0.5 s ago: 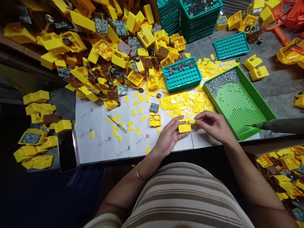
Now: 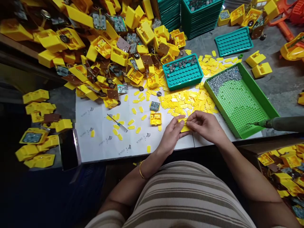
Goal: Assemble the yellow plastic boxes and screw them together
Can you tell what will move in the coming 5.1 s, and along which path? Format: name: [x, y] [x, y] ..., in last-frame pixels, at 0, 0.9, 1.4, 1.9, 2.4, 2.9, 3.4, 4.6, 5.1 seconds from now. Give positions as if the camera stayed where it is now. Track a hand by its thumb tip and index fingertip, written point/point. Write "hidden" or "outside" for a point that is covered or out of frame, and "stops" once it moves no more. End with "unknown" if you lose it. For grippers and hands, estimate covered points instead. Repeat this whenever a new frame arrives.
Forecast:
yellow plastic box: [184, 126] [205, 127] [210, 129] [210, 129] [210, 129] [210, 129] [211, 129] [213, 132] [134, 165]
gray electric screwdriver: [285, 124] outside outside outside outside outside outside hidden [263, 126]
small yellow battery cover: [184, 122] [205, 122] [209, 124] [209, 125] [209, 125] [209, 125] [210, 124] hidden hidden
left hand: [184, 121]/[185, 118] [210, 124]/[208, 122] [213, 126]/[212, 124] [211, 126]/[211, 124] [211, 125]/[211, 124] [211, 126]/[211, 124] [214, 125]/[212, 124] [216, 128]/[215, 128] [138, 160]/[137, 162]
right hand: [185, 122]/[186, 123] outside/[299, 89] [287, 94]/[275, 91] [268, 97]/[270, 93] [273, 95]/[274, 95] [276, 96]/[274, 93] outside/[282, 104] unknown

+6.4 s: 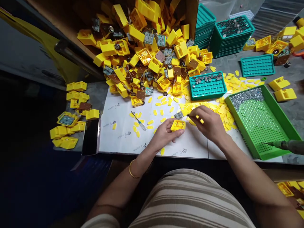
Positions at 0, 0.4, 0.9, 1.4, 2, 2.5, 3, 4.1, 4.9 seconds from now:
yellow plastic box: [178, 125] [186, 138] [189, 138] [193, 136] [194, 137] [194, 140] [196, 148] [197, 140] [198, 143]
small circuit board: [179, 115] [187, 125] [193, 125] [196, 122] [198, 122] [193, 123] [201, 137] [197, 150] [197, 151]
small round black speaker: [189, 116] [200, 135] [200, 134] [194, 140] [194, 140] [196, 142] hidden [199, 142] [199, 146]
left hand: [185, 131]/[180, 122] [194, 145]/[189, 136] [193, 145]/[191, 131] [198, 145]/[194, 128] [199, 145]/[195, 128] [201, 146]/[192, 132] [202, 152]/[198, 143] [197, 140]/[196, 133] [197, 148]/[198, 136]
right hand: [191, 116]/[189, 117] [202, 137]/[199, 134] [201, 136]/[199, 134] [196, 143]/[194, 140] [197, 142]/[194, 141] [204, 144]/[198, 140] [199, 135]/[199, 135] [203, 151]/[198, 149] [203, 154]/[197, 151]

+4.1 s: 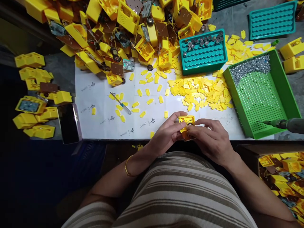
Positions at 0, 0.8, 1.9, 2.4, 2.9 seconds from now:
yellow plastic box: [187, 123] [187, 126] [187, 129] [189, 117] [210, 118]
gray electric screwdriver: [292, 125] [292, 125] [292, 125] [292, 125] outside
small circuit board: [186, 134] [186, 136] [186, 129] [189, 117] [210, 118]
left hand: [186, 123]/[187, 116] [186, 133]/[188, 119] [188, 130]/[189, 120] [191, 118]/[189, 109] [210, 118]/[213, 115]
right hand: [193, 135]/[187, 133] [193, 138]/[186, 135] [191, 127]/[187, 126] unknown

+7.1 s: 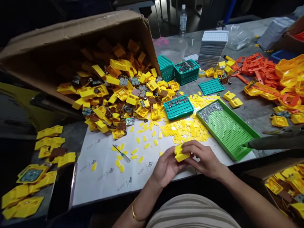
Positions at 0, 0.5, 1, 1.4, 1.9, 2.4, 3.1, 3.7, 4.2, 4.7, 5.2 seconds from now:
yellow plastic box: [181, 153] [174, 148] [174, 147] [173, 147] [171, 144] [169, 138] [169, 139] [169, 141] [169, 140] [168, 138] [171, 144]
left hand: [176, 147]/[184, 146] [175, 149]/[176, 146] [172, 145]/[176, 144] [172, 145]/[175, 144] [171, 141]/[173, 143] [170, 138]/[168, 134] [171, 140]/[169, 130] [172, 141]/[171, 135] [166, 136]/[170, 133] [168, 136]/[169, 130] [173, 141]/[173, 137]
right hand: [185, 159]/[182, 157] [177, 104]/[173, 101] [184, 104]/[182, 104] [184, 108]/[182, 107] [183, 107]/[180, 107] [173, 139]/[171, 138] [176, 140]/[172, 139] [175, 139]/[175, 140] [177, 107]/[176, 107] [173, 135]/[172, 135] [176, 142]/[177, 144]

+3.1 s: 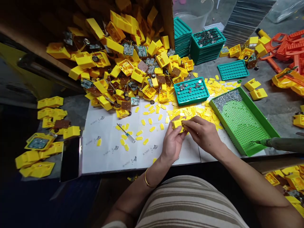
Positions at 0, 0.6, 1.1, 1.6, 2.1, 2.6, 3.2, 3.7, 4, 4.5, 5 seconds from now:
yellow plastic box: [179, 125] [179, 127] [177, 126] [178, 124] [180, 130] [182, 133] [177, 128] [179, 132] [179, 137] [142, 149] [163, 139]
small yellow battery cover: hidden hidden hidden hidden hidden hidden hidden hidden hidden [161, 129] [168, 127]
left hand: [181, 126]/[179, 116] [182, 128]/[181, 121] [176, 122]/[179, 119] [178, 122]/[179, 115] [182, 128]/[182, 123] [186, 135]/[185, 128] [173, 127]/[178, 120] [179, 135]/[176, 125] [179, 139]/[176, 130] [140, 150]/[141, 145] [162, 142]/[161, 135]
right hand: [186, 127]/[181, 126] [185, 126]/[185, 127] [190, 90]/[188, 90] [184, 121]/[182, 122] [185, 129]/[185, 131] [186, 136]/[186, 126] [186, 130]/[186, 129] [182, 134]/[180, 130] [182, 139]/[183, 136] [165, 129]/[160, 126] [169, 130]/[171, 129]

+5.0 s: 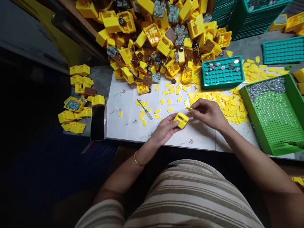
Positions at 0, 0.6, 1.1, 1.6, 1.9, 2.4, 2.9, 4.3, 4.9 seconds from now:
yellow plastic box: [181, 120] [209, 127] [209, 126] [229, 134] [242, 139] [244, 138] [245, 137] [246, 137] [147, 154]
gray electric screwdriver: [297, 145] [297, 145] [297, 145] outside outside outside outside hidden [294, 145]
small yellow battery cover: [189, 109] [214, 127] [210, 123] [229, 129] [242, 134] [244, 133] [244, 132] hidden hidden
left hand: [180, 123]/[179, 116] [207, 128]/[206, 117] [214, 126]/[209, 121] [233, 130]/[230, 128] [247, 135]/[245, 134] [250, 133]/[247, 134] [248, 132]/[246, 133] [259, 135]/[251, 136] [152, 147]/[150, 150]
right hand: [190, 112]/[191, 112] [217, 130]/[217, 129] [214, 128]/[211, 128] unknown

